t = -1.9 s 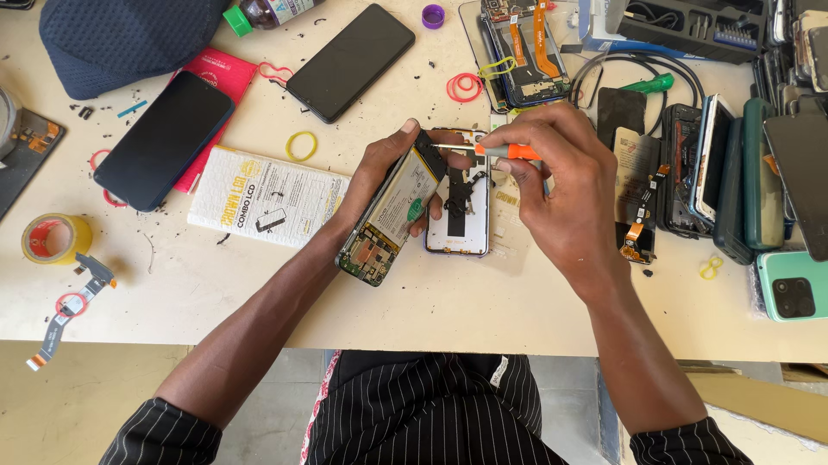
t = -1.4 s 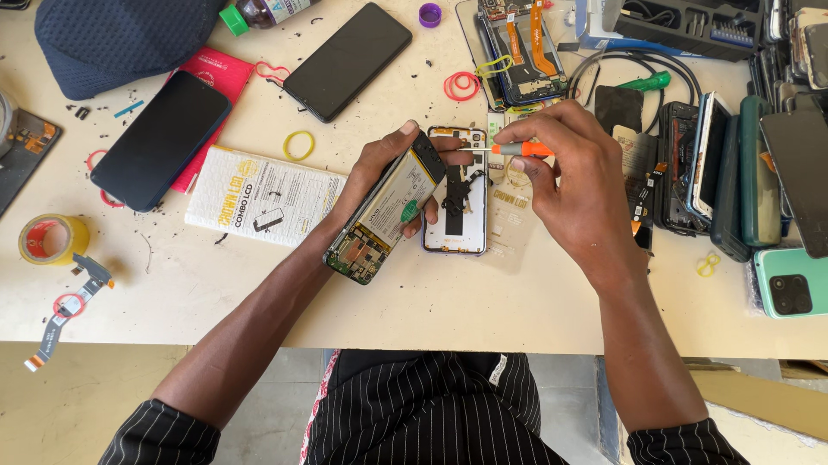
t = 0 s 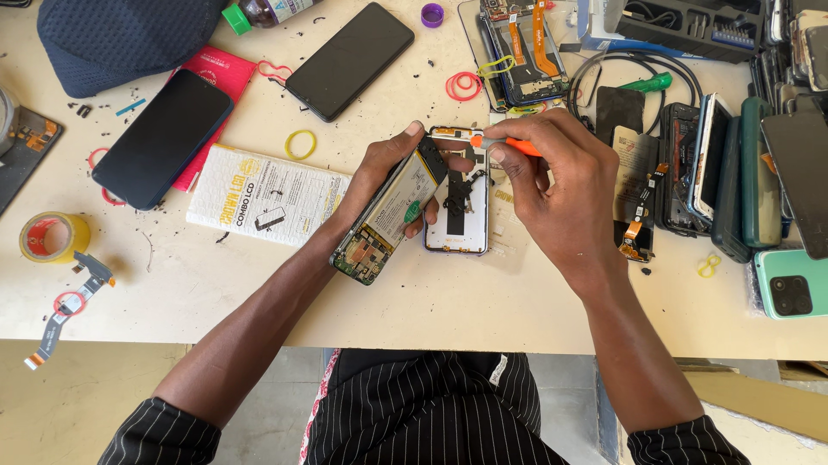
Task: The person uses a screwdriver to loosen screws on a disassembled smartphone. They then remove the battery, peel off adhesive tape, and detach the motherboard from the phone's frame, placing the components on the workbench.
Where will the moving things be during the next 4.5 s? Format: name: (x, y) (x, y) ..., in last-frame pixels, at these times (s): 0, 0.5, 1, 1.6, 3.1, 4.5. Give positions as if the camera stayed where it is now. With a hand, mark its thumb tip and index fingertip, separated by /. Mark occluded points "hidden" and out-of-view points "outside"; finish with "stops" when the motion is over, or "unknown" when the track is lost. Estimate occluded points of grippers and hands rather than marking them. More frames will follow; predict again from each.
orange and grey screwdriver: (494, 142) (487, 139) (485, 145) (493, 140) (495, 150) (470, 195)
black plastic speaker cover: (433, 158) (430, 157) (428, 155) (431, 153) (432, 154) (442, 177)
left hand: (413, 124)/(459, 155) (417, 122)/(455, 156) (409, 121)/(456, 148) (413, 121)/(456, 155) (415, 123)/(456, 154) (432, 141)/(445, 197)
right hand: (496, 146)/(493, 133) (486, 142)/(481, 126) (501, 132)/(498, 93) (490, 147)/(492, 109) (486, 147)/(484, 125) (452, 160)/(453, 148)

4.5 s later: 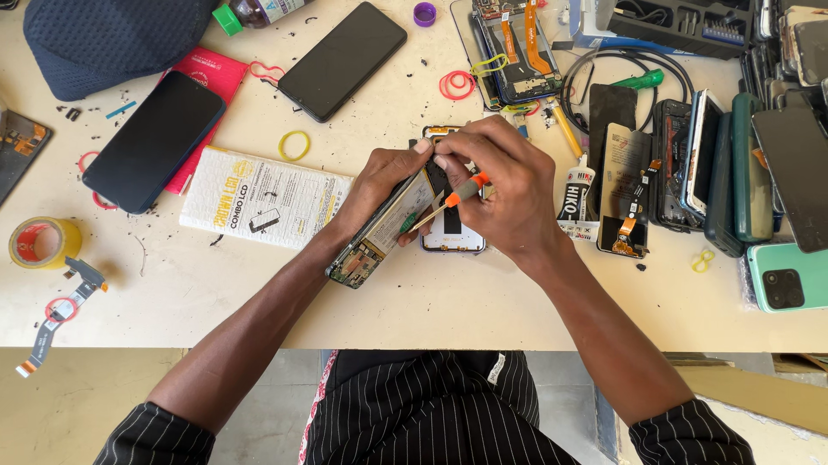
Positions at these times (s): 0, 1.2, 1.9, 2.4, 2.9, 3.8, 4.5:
orange and grey screwdriver: (462, 192) (469, 197) (470, 204) (481, 193) (511, 156) (462, 142) (467, 142)
black plastic speaker cover: (435, 174) (431, 176) (433, 178) (433, 176) (424, 161) (418, 155) (417, 157)
left hand: (423, 138)/(438, 195) (423, 142)/(436, 198) (425, 144)/(434, 197) (424, 144)/(430, 198) (402, 125)/(458, 152) (393, 120)/(442, 154) (397, 121)/(442, 145)
right hand: (444, 157)/(445, 145) (441, 167)/(452, 157) (441, 172)/(446, 157) (442, 173)/(453, 160) (473, 150)/(481, 131) (468, 143)/(461, 127) (473, 140)/(463, 128)

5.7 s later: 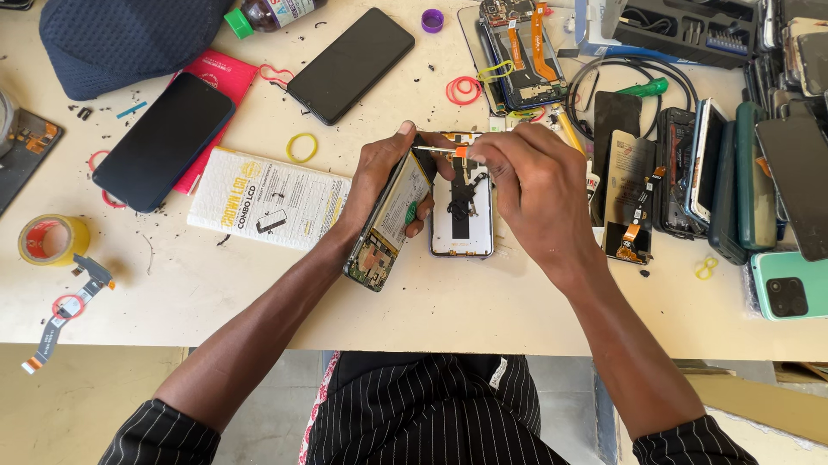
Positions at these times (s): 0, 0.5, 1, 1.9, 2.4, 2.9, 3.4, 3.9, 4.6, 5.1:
orange and grey screwdriver: (471, 152) (480, 157) (478, 153) (484, 147) (484, 147) (484, 152) (485, 152) (508, 149) (534, 146) (558, 152)
left hand: (406, 120)/(453, 150) (409, 125)/(454, 155) (405, 123)/(451, 152) (408, 123)/(452, 152) (408, 125)/(450, 154) (409, 123)/(447, 162) (409, 125)/(446, 167) (409, 122)/(449, 132) (419, 126)/(460, 160) (392, 122)/(440, 137)
right hand: (482, 152)/(476, 143) (497, 139)/(487, 122) (475, 165)/(487, 117) (470, 151)/(483, 113) (477, 159)/(485, 123) (488, 140)/(483, 122) (494, 154)/(477, 138) (510, 158)/(498, 138) (531, 158)/(520, 132) (546, 153)/(555, 145)

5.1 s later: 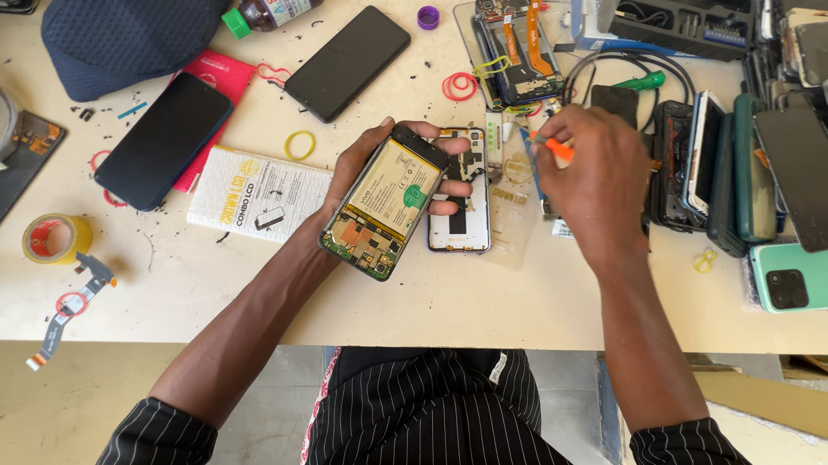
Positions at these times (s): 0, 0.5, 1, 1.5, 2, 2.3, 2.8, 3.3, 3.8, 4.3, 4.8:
opened smartphone with exposed battery: (386, 203) (402, 208) (406, 211) (413, 216) (416, 218) (419, 217) (423, 218) (426, 221) (417, 220) stops
orange and grey screwdriver: (550, 145) (528, 156) (506, 167) (483, 179) stops
flat metal pry tool with green lettering: (493, 137) (493, 137) (502, 133) (578, 59) (523, 138) (516, 140) (517, 142) (515, 150) (509, 148) (504, 148) (502, 146)
black plastic speaker cover: (420, 146) (411, 142) (417, 150) (413, 156) (416, 157) (417, 156) (418, 159) (421, 160) (415, 161) stops
left hand: (386, 117)/(435, 132) (425, 158)/(437, 129) (435, 171)/(445, 141) (438, 175)/(439, 146) (445, 175)/(441, 150) (446, 174)/(442, 152) (451, 174)/(447, 152) (457, 185)/(449, 154) (450, 183)/(445, 154) stops
right hand: (542, 147)/(550, 139) (517, 174)/(507, 156) (517, 168)/(512, 134) (544, 120)/(542, 99) (478, 151)/(480, 136) (474, 147)/(480, 133) (473, 148)/(482, 135) (465, 149)/(484, 142) (471, 155)/(478, 145) stops

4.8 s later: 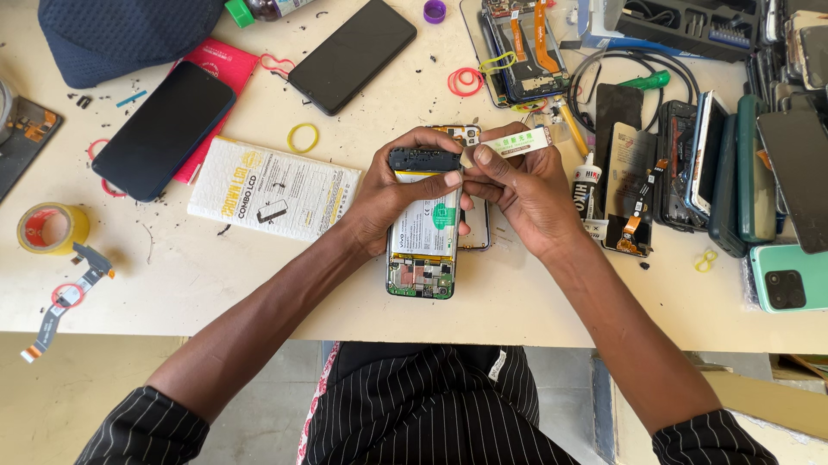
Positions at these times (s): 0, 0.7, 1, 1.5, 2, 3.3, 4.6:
opened smartphone with exposed battery: (423, 222) (425, 220) (424, 223) (422, 221) (408, 209) (403, 196) (421, 225)
black plastic speaker cover: (423, 160) (424, 158) (436, 162) (429, 164) (458, 130) (472, 137) hidden
left hand: (458, 180)/(457, 154) (457, 184)/(456, 148) (428, 139)/(456, 135) (391, 116)/(449, 131) (386, 121)/(430, 134) (373, 97)/(438, 112) (392, 124)/(455, 127)
right hand: (485, 154)/(484, 140) (509, 163)/(520, 111) (468, 160)/(470, 131) (456, 176)/(461, 157) (481, 151)/(487, 142) (495, 157)/(498, 143) (418, 180)/(427, 163)

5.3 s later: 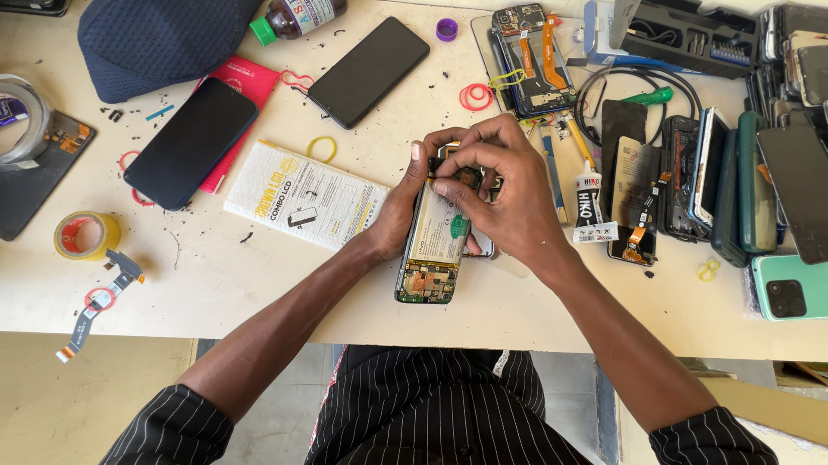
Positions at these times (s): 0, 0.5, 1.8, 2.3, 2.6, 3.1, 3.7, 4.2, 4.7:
opened smartphone with exposed battery: (435, 231) (430, 228) (452, 210) (432, 193) stops
left hand: (412, 141)/(469, 137) (402, 131)/(469, 125) (452, 150)/(495, 184) (413, 130)/(475, 161) (412, 132)/(471, 161) (451, 188)/(458, 156) (454, 192)/(461, 156) (450, 183)/(452, 150) (434, 155)/(465, 152)
right hand: (440, 190)/(446, 173) (455, 170)/(457, 156) (489, 162)/(479, 148) (460, 201)/(459, 176) (461, 194)/(458, 177) (472, 188)/(465, 163) (478, 185)/(472, 186) (492, 174)/(483, 183) (472, 196)/(458, 184)

